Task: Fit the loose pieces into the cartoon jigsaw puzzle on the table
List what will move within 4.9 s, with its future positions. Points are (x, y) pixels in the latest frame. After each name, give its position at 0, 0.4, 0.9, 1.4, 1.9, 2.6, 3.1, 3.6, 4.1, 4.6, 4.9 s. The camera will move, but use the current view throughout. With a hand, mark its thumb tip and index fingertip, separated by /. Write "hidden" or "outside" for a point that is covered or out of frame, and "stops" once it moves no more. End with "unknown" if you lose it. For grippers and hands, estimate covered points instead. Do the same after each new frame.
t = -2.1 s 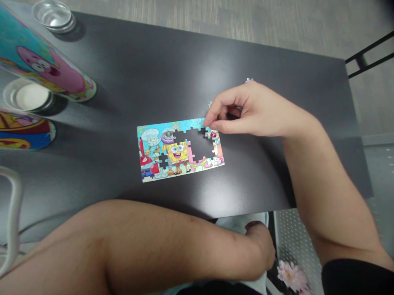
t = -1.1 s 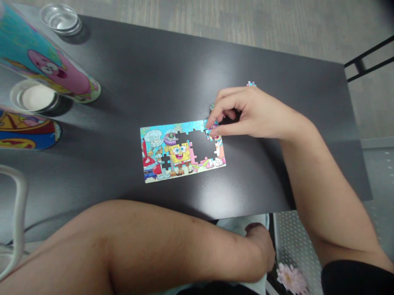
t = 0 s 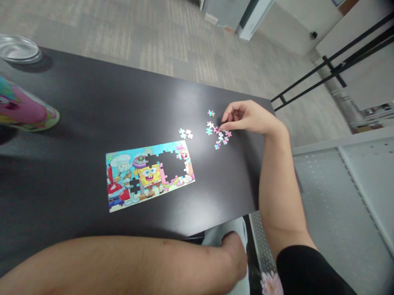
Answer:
white and pink puzzle piece: (210, 125) (206, 126) (208, 128) (180, 162) (180, 164) (182, 162) stops
mostly white puzzle piece: (221, 136) (221, 136) (221, 136) (221, 136) (221, 136) (221, 136) (221, 136) (221, 137) (197, 149) (181, 172) (181, 171)
left hand: (225, 276)/(226, 274) (227, 275)/(228, 276) (235, 274)/(236, 258) (234, 279)/(233, 281) (234, 280)/(235, 281) (234, 278)/(237, 282) (230, 276)/(230, 278) (230, 277)/(229, 276) (233, 280)/(233, 280) stops
right hand: (215, 134)/(224, 125) (202, 132)/(210, 128) (203, 134)/(210, 127) (182, 170)/(182, 165) (179, 168)/(181, 161) (179, 166)/(179, 152) (210, 112)/(220, 112) (216, 144)/(224, 135) (197, 155)/(202, 143) (180, 177)/(183, 175) (180, 179)/(185, 171)

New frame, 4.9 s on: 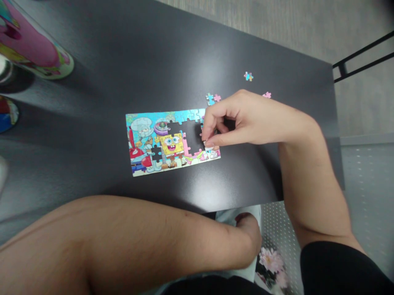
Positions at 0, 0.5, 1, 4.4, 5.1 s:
left hand: (239, 247)/(238, 249) (239, 249)/(238, 249) (238, 249)/(242, 250) (239, 249)/(239, 250) (221, 237)/(234, 247)
right hand: (204, 152)/(210, 143) (206, 147)/(209, 140) (231, 103)/(243, 94) (173, 125)/(168, 128) (241, 88)/(251, 79)

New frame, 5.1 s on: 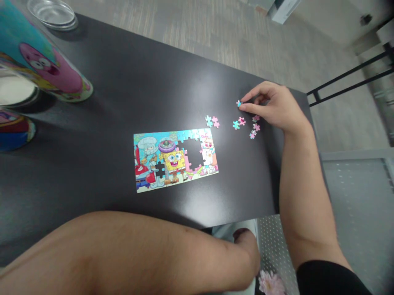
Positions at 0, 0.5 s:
blue multicolored puzzle piece: (239, 104) (222, 112)
left hand: (219, 259)/(233, 270) (233, 275)/(236, 271)
right hand: (235, 111)/(243, 104) (217, 120)/(222, 112)

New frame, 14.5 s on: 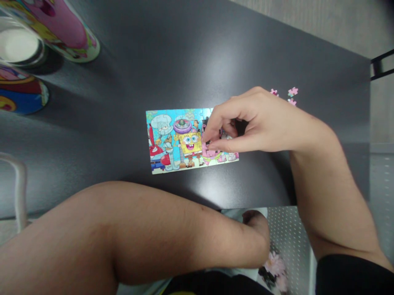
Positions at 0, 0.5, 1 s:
right hand: (209, 158)/(211, 147) (222, 137)/(217, 136) (221, 149)/(210, 148)

